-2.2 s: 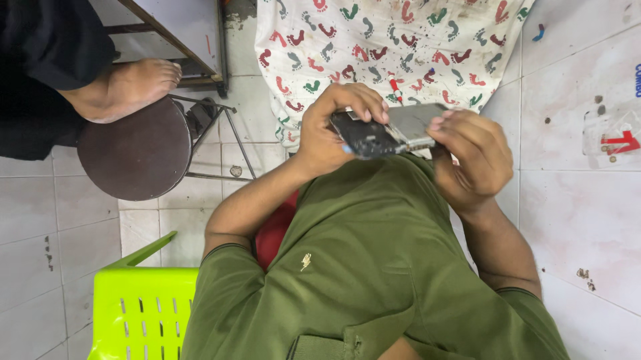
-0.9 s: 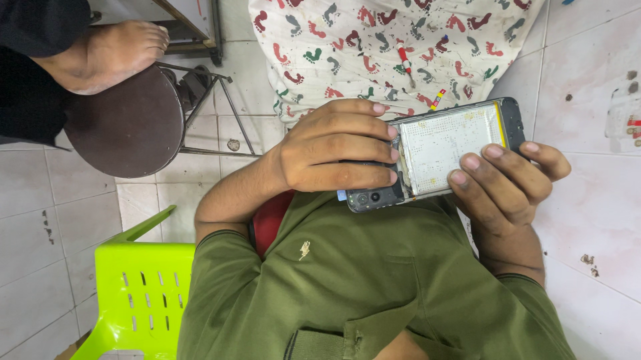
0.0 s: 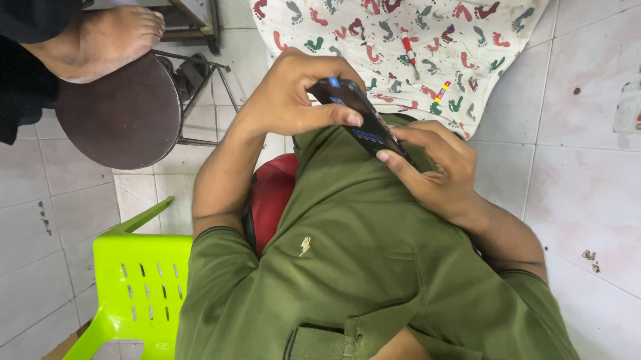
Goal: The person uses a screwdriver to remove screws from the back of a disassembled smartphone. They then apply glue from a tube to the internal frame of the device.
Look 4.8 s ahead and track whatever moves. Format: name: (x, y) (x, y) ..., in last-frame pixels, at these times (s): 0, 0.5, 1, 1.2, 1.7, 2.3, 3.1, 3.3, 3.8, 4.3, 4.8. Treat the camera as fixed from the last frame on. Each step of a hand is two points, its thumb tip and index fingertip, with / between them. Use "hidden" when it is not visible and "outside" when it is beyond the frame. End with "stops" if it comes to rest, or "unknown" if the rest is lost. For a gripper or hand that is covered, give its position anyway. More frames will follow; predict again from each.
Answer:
black disassembled smartphone: (363, 122) (357, 133) (356, 136) (353, 137) stops
red and white screwdriver: (410, 52) (410, 52) (404, 45) (432, 28) (438, 159) (432, 160) stops
left hand: (357, 122)/(356, 97) (348, 126)/(348, 105) (347, 127)/(347, 110) (346, 128)/(345, 111) (345, 132)/(343, 114) stops
right hand: (386, 154)/(397, 130) (417, 104)/(414, 93) (406, 62)/(414, 63) (416, 55)/(423, 54) (403, 160)/(421, 153) (401, 158)/(418, 153) stops

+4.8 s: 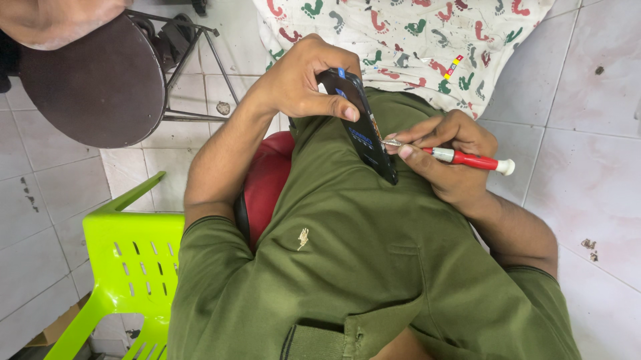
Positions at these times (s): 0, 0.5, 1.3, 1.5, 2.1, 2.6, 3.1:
black disassembled smartphone: (362, 127) (360, 126) (364, 123) (368, 112) (367, 89) (365, 64) (366, 74)
red and white screwdriver: (450, 155) (449, 155) (460, 150) (492, 101) (406, 33) (426, 19) (426, 19)
left hand: (355, 119)/(348, 98) (355, 119)/(346, 98) (359, 114)/(350, 94) (368, 97)/(360, 84) (370, 69)/(364, 59) (351, 40)/(352, 26) (347, 73)/(355, 25)
right hand: (410, 145)/(429, 144) (408, 145)/(429, 144) (422, 139)/(442, 137) (450, 84)/(470, 83) (414, 44)/(425, 34) (401, 116)/(408, 87) (415, 117)/(419, 98)

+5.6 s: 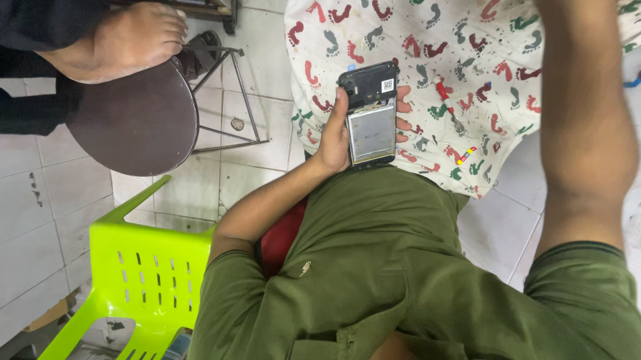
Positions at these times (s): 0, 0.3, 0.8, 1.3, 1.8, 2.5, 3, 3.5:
black disassembled smartphone: (371, 115) (379, 124) (396, 131) (399, 135) (406, 140) (412, 141) stops
left hand: (335, 88)/(403, 89) (344, 100)/(392, 100) (363, 123)/(387, 106) (396, 126)/(402, 116) (405, 137)/(406, 121) (412, 143)/(408, 130) stops
right hand: (429, 33)/(437, 24) (399, 127)/(405, 120) (405, 127)/(427, 109) (413, 130)/(445, 112) (419, 137)/(453, 106) (422, 143)/(443, 118) stops

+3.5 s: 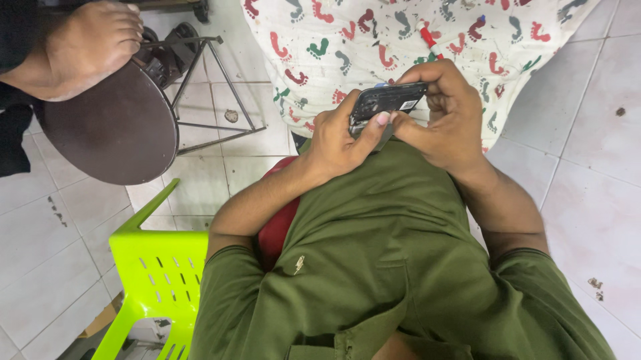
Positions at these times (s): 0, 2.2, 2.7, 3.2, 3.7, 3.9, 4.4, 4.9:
black disassembled smartphone: (383, 114) (366, 107) (369, 104) (377, 109) (379, 131) (375, 135) (374, 126) (376, 128)
yellow glue tube with blue nozzle: hidden outside (493, 48) (500, 90) (485, 138) (464, 138) (436, 164) (436, 171)
left hand: (383, 116)/(378, 100) (367, 85)/(373, 77) (375, 85)/(381, 72) (382, 92)/(378, 66) (393, 134)/(404, 111) (399, 144)/(404, 128) (393, 136)/(396, 124) (394, 138)/(395, 128)
right hand: (392, 114)/(408, 83) outside (487, 55)/(489, 34) (496, 99)/(506, 77) (489, 153)/(508, 128) (468, 157)/(484, 135) (428, 186)/(421, 187) (424, 184)/(421, 192)

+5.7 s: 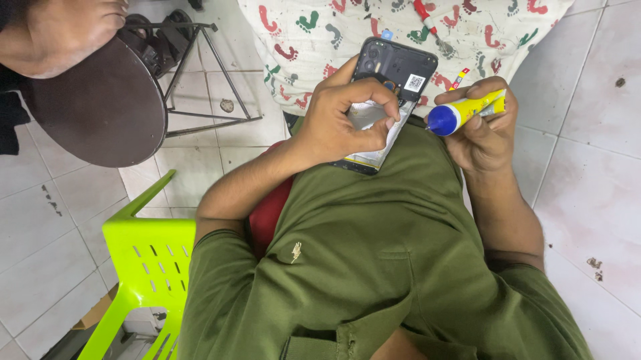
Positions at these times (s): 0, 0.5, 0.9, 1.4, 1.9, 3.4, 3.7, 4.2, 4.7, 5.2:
yellow glue tube with blue nozzle: (465, 112) (457, 97) (449, 92) (446, 92) (445, 97) (450, 95) stops
left hand: (385, 125)/(391, 112) (395, 132)/(403, 124) stops
right hand: (475, 118)/(473, 96) (456, 112)/(489, 88) (445, 104)/(476, 88) (442, 96)/(472, 89) (442, 96)/(469, 95) (449, 98)/(480, 91) (444, 94)/(475, 86) (441, 90)/(474, 91) (439, 99)/(475, 92) (449, 101)/(480, 88)

